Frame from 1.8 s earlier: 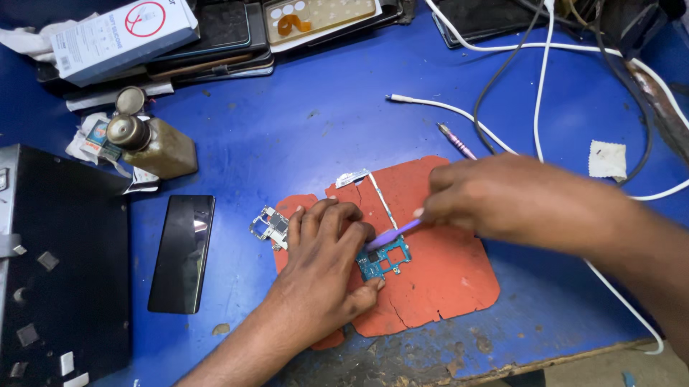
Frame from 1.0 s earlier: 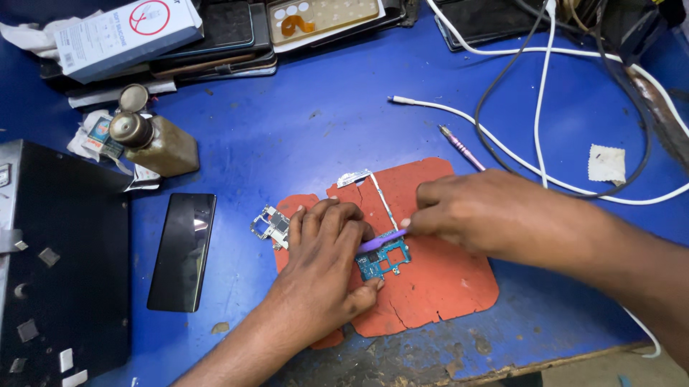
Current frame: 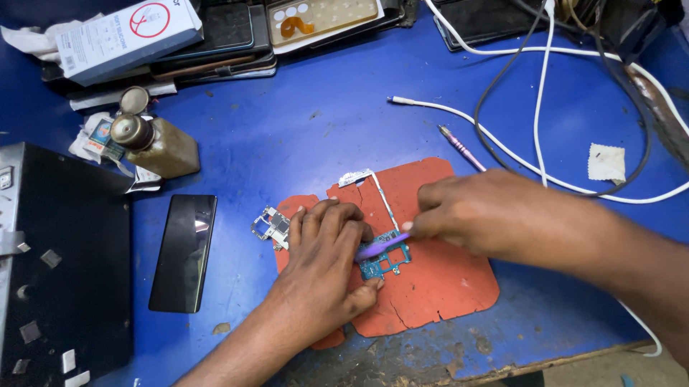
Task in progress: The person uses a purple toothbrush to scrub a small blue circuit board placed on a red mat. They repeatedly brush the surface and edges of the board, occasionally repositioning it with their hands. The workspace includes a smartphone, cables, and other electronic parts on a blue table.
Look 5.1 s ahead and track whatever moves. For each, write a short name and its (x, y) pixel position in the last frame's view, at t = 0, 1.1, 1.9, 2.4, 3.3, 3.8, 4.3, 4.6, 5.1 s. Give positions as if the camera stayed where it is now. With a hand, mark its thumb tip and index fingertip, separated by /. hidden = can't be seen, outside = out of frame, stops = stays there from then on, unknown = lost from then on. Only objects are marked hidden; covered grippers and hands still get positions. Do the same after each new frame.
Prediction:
purple toothbrush: (394, 241) (395, 242) (411, 227) (391, 242) (392, 241) (409, 227) (396, 239) (396, 241) (400, 234)

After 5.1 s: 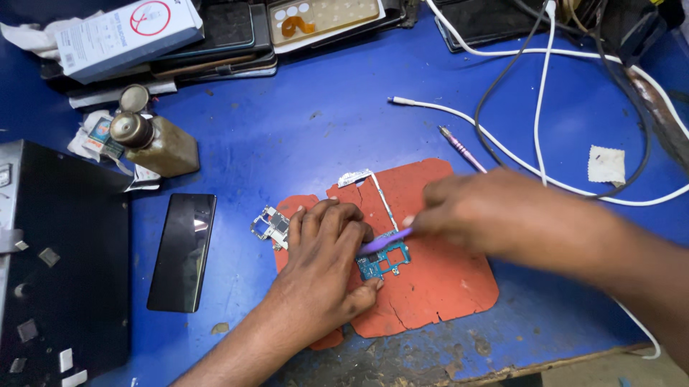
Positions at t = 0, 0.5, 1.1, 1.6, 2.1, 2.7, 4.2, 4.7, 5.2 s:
purple toothbrush: (398, 235) (411, 230) (414, 229) (392, 246) (405, 231) (360, 209) (121, 135) stops
left hand: (375, 290)/(365, 235) (375, 289)/(363, 237) (374, 290)/(364, 236) (373, 290)/(365, 235) (376, 289)/(366, 236) (365, 250)/(354, 194) (116, 187)/(112, 153) (116, 198)/(108, 159) (118, 202)/(106, 159)
right hand: (449, 241)/(417, 230) (451, 239)/(432, 234) (454, 238)/(431, 232) (451, 240)/(431, 235) (446, 239)/(420, 227) (409, 221)/(390, 208) (411, 239)/(392, 232) (406, 241)/(388, 234) (402, 238)/(389, 232)

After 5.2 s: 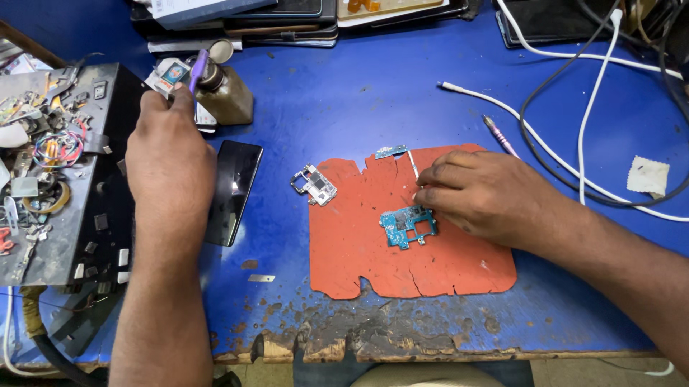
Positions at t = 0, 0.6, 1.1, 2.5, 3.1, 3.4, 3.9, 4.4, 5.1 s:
purple toothbrush: (196, 75) (195, 71) (382, 198) (390, 206) (394, 209) (397, 204) (397, 202) (385, 200) (387, 215)
left hand: (184, 131)/(181, 92) (184, 126)/(180, 90) (338, 213)/(367, 190) (349, 220)/(368, 206) (355, 214)/(375, 205) (351, 212)/(377, 205) (343, 210)/(376, 202) (342, 212)/(370, 202) (349, 222)/(371, 216)
right hand: (433, 207)/(421, 199) (437, 206)/(422, 196) (480, 140)/(477, 131) (444, 194)/(432, 185) (445, 191)/(433, 186) (445, 191)/(434, 184) (451, 193)/(435, 185) (454, 193)/(437, 185) (448, 189)/(436, 186)

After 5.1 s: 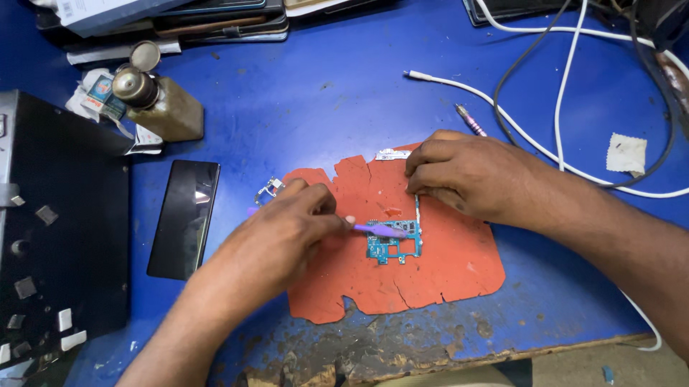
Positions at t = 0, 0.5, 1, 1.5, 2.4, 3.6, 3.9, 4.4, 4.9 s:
purple toothbrush: (364, 228) (351, 227) (357, 235) (364, 234) (353, 243) (373, 228) (371, 222) (380, 228) (380, 224)
left hand: (324, 242)/(348, 230) (317, 244)/(337, 234) (320, 250)/(338, 238) (313, 248)/(338, 236) (313, 255)/(334, 248) (338, 244)/(357, 228) (325, 242)/(357, 221) (335, 247)/(360, 227) (333, 245)/(364, 224)

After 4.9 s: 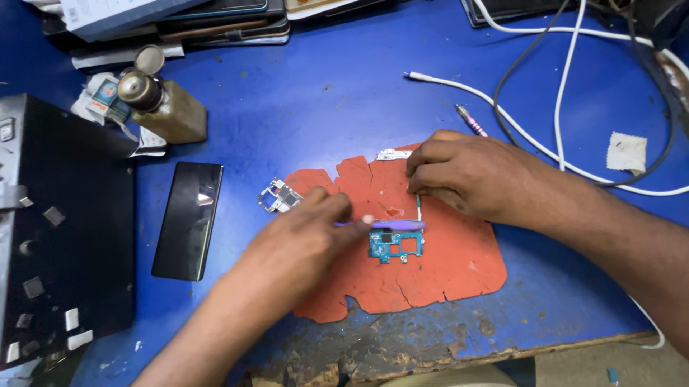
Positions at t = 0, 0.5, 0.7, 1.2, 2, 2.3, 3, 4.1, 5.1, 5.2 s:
purple toothbrush: (382, 225) (379, 228) (386, 233) (355, 231) (337, 239) (344, 244) (460, 171) (438, 201) (418, 226) (432, 195)
left hand: (336, 246)/(367, 224) (330, 245)/(362, 228) (340, 250)/(369, 233) (313, 245)/(337, 233) (363, 248)/(367, 237) (378, 255)/(377, 251) (381, 273)/(373, 211) (362, 277)/(390, 205) (358, 260)/(373, 206) (359, 259)/(371, 210)
right hand: (429, 194)/(415, 190) (434, 195)/(416, 190) (428, 198)/(416, 191) (432, 197)/(414, 190) (409, 247)/(388, 219) (408, 255)/(396, 240) (485, 165)/(477, 140) (458, 188)/(459, 166) (439, 195)/(436, 188) (438, 189)/(436, 181)

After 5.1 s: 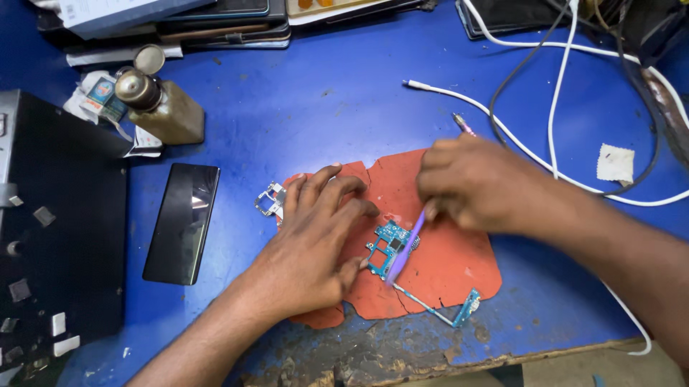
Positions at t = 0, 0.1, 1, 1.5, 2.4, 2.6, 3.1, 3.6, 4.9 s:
purple toothbrush: (415, 232) (429, 201) (456, 165) (444, 163) (435, 198) (415, 212) (439, 192) (421, 211) (443, 177)
blue circuit board: (391, 250) (394, 250) (402, 246) (397, 221) stops
left hand: (355, 265)/(371, 211) (355, 264)/(369, 215) (392, 317)/(395, 312) (366, 274)/(374, 261) (353, 296)/(376, 264) (360, 294)/(374, 267) stops
right hand: (436, 201)/(433, 195) (435, 196)/(433, 187) (481, 157)/(480, 137) (473, 151)/(469, 134) (445, 203)/(440, 188) (445, 202)/(442, 187) (452, 200)/(444, 188) (451, 205)/(444, 192) (463, 183)/(457, 172)

